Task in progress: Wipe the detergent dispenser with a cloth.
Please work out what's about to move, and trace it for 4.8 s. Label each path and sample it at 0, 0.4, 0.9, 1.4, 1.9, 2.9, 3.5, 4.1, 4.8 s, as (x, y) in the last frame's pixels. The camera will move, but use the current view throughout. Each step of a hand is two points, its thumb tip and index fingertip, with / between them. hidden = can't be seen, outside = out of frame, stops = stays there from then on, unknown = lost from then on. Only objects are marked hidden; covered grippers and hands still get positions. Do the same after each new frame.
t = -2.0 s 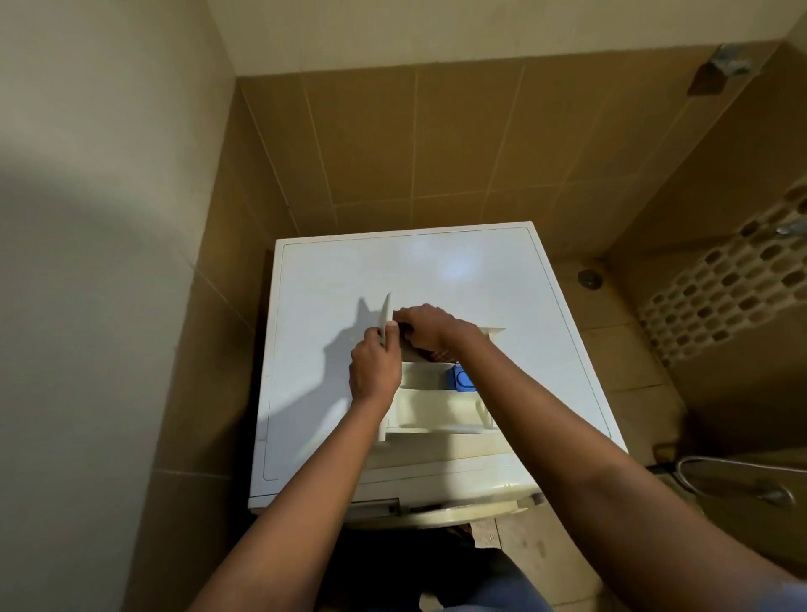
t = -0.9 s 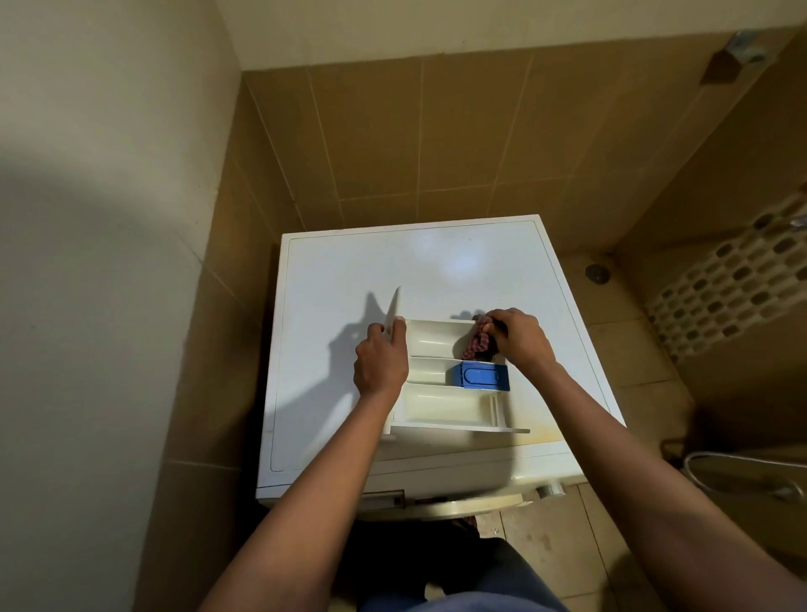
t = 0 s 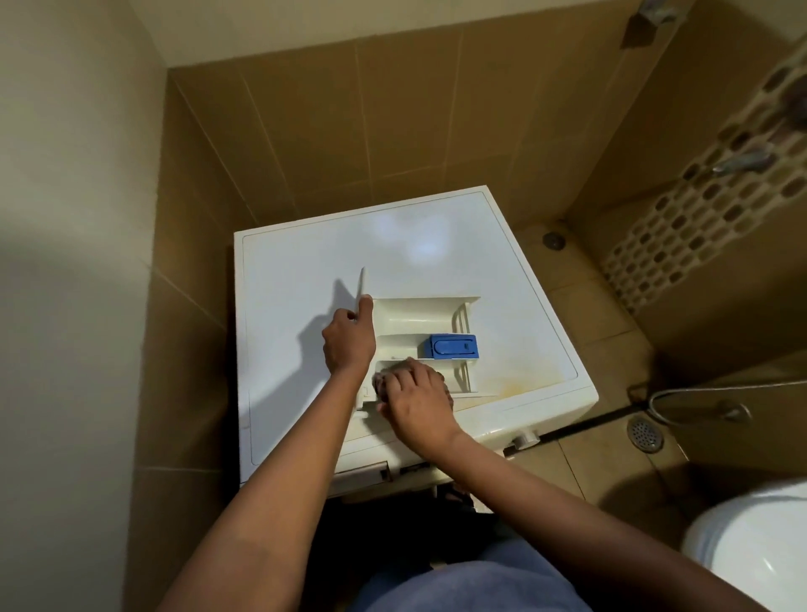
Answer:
red checkered cloth: (386, 384) (412, 385) (472, 386) (408, 390) (445, 394) (417, 390) (416, 387) (415, 387) (500, 396)
left hand: (364, 295)/(362, 324) (363, 295)/(359, 320) (364, 297)/(345, 316) (367, 297)/(365, 339) stops
right hand: (383, 411)/(395, 394) (403, 400)/(397, 390) (461, 399)/(450, 382) (387, 405)/(382, 395) (374, 382)/(376, 384) (393, 413)/(370, 406) (401, 394)/(393, 385) (385, 404)/(377, 390) (487, 400)/(484, 401)

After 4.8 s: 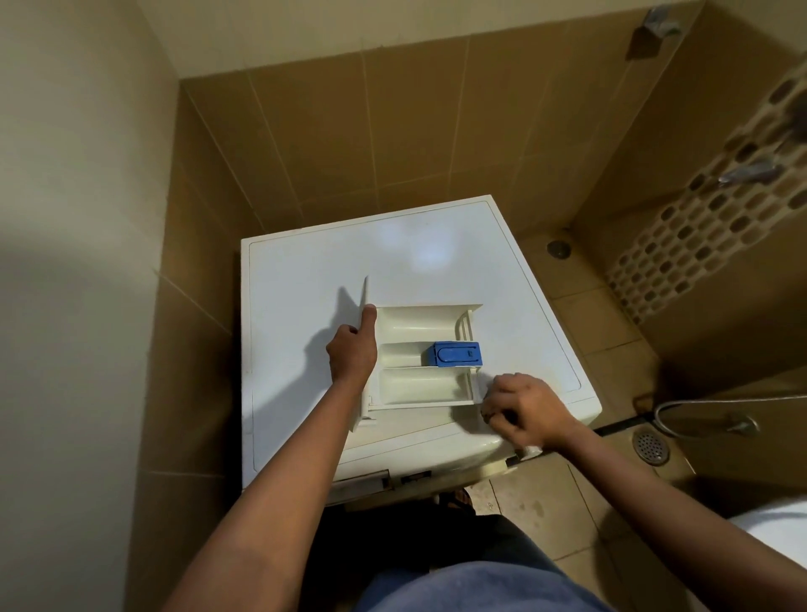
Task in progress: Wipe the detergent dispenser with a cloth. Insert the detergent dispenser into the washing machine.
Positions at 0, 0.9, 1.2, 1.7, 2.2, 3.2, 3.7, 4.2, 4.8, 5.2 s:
white detergent dispenser drawer with blue insert: (419, 356) (417, 355) (418, 356) (417, 356) (411, 356) (422, 349) (399, 345) (382, 377) (329, 589) outside
red checkered cloth: (503, 406) (452, 370) (451, 354) (445, 342) (417, 352) (390, 389) (527, 329) (501, 318) (509, 337) (509, 337)
left hand: (371, 306)/(366, 343) (371, 305)/(367, 343) (371, 305)/(368, 342) (372, 305)/(369, 341) (373, 305)/(368, 344) (388, 308)/(369, 343) (352, 314)/(349, 344) (323, 366)/(332, 386) outside outside
right hand: (489, 410)/(487, 411) (469, 364)/(453, 345) (461, 347)/(441, 327) (440, 370)/(438, 351) (434, 361)/(422, 351) (424, 384)/(398, 382) (552, 321)/(545, 307) (503, 343)/(495, 327) (418, 535)/(419, 528) (401, 593)/(384, 587)

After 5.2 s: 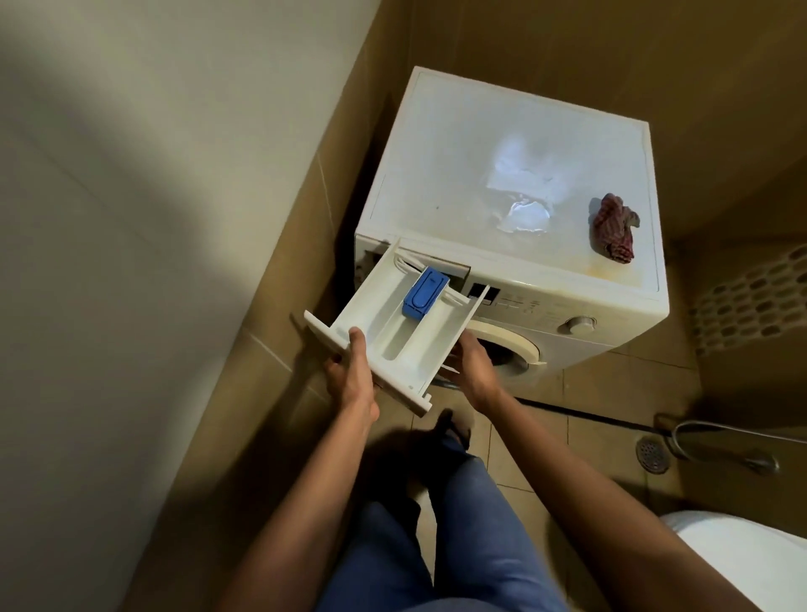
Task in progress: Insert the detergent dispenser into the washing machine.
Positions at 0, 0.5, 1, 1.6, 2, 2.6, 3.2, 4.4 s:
white detergent dispenser drawer with blue insert: (398, 329) (393, 345) (396, 345) (389, 332) stops
left hand: (358, 331)/(350, 352) (361, 347)/(351, 364) (365, 347)/(363, 366) (359, 336)/(359, 353) (369, 336)/(363, 355) (379, 332)/(368, 354) (375, 328)/(370, 347) (371, 327)/(375, 347)
right hand: (456, 329)/(439, 330) (463, 323)/(456, 327) (492, 270)/(499, 249) (489, 259)/(493, 235) stops

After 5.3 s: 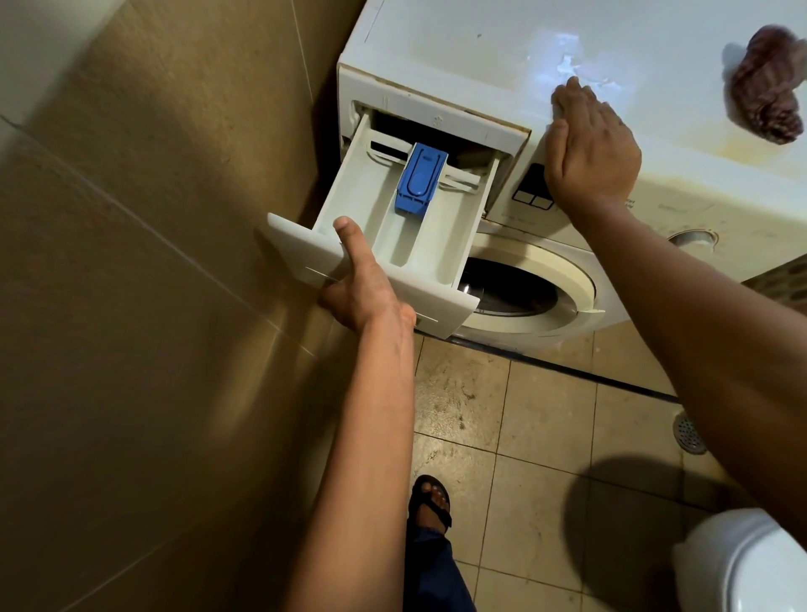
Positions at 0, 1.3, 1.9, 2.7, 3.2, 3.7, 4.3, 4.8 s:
left hand: (348, 215)/(365, 253) (362, 226)/(369, 256) (345, 203)/(361, 237) (339, 201)/(350, 231) (347, 194)/(353, 243) (387, 235)/(369, 247) stops

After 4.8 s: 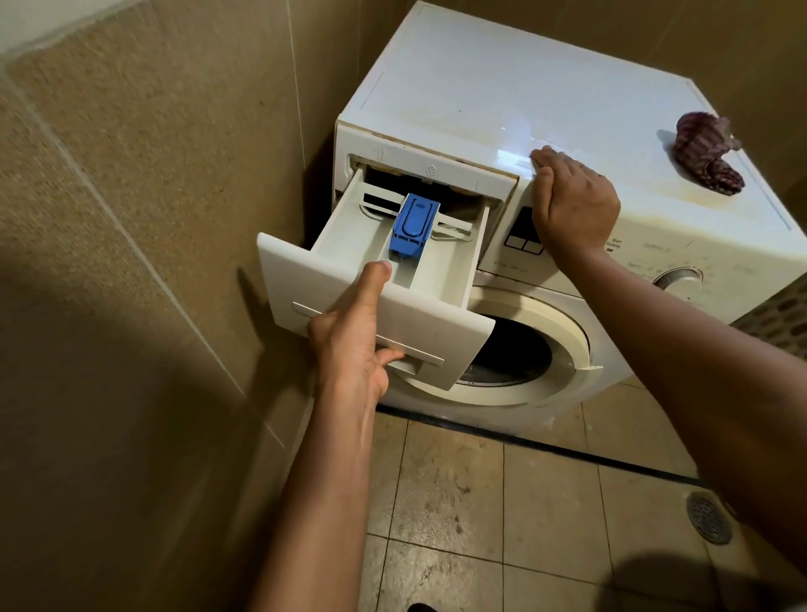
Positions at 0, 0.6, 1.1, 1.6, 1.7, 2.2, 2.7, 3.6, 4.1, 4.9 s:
white detergent dispenser drawer with blue insert: (395, 266) (396, 257) (401, 255) (401, 253) (401, 254) (401, 247) (403, 247) (403, 246) (405, 249) (414, 216)
left hand: (389, 265)/(364, 279) (398, 256)/(371, 280) (402, 258)/(376, 276) (397, 250)/(376, 273) (401, 253)/(376, 273) (401, 248)/(373, 268) (400, 256)/(381, 270) (400, 258)/(379, 266) (410, 267)/(391, 278) (432, 188)/(384, 223)

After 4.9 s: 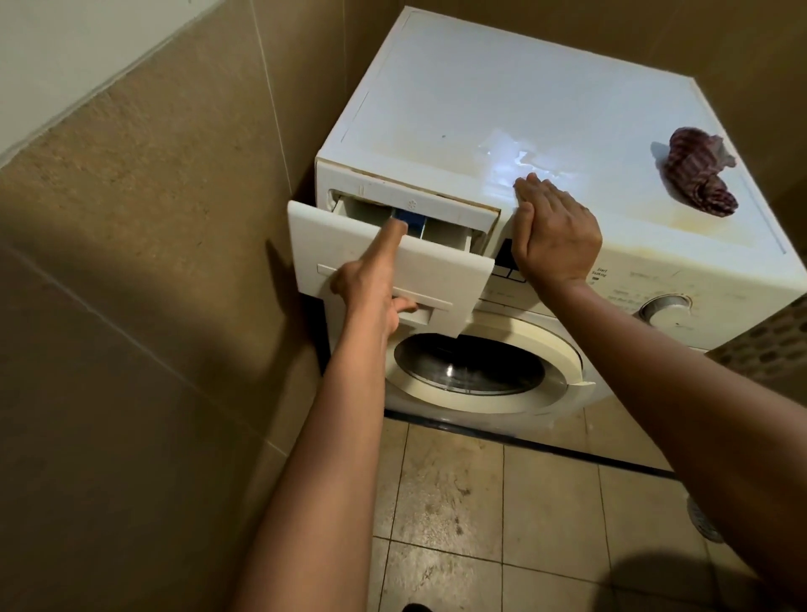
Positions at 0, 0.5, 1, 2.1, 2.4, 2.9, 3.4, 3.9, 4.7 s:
white detergent dispenser drawer with blue insert: (396, 251) (402, 229) (404, 228) (402, 232) (401, 230) (402, 227) (395, 245) (386, 264) (393, 261)
left hand: (411, 227)/(368, 255) (403, 170)/(384, 231) (408, 164)/(382, 231) (421, 181)/(399, 232) (421, 180)/(401, 232) (415, 182)/(411, 217) (401, 231)/(381, 261) (367, 281)/(365, 318) (387, 283)/(380, 298)

